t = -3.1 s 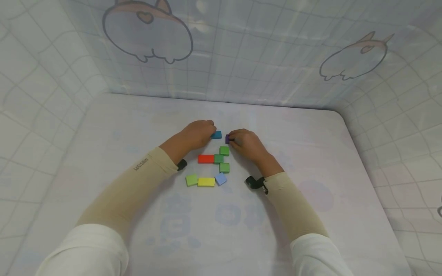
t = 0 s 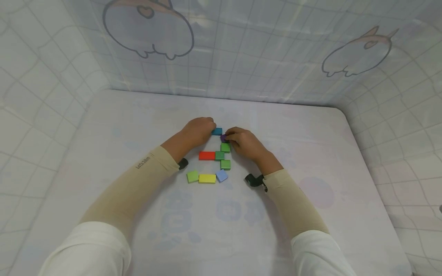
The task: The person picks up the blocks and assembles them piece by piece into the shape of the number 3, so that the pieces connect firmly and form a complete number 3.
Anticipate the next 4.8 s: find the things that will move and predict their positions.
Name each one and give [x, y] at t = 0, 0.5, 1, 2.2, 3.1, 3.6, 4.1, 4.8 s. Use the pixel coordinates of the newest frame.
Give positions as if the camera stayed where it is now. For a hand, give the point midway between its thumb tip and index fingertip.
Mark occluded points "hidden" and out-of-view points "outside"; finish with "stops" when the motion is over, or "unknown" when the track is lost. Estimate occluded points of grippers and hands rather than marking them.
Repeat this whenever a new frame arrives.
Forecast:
left hand: [205, 133] [206, 133] [206, 133] [187, 134] [189, 135] [190, 136] stops
right hand: [221, 140] [221, 140] [221, 140] [226, 139] [212, 135] stops

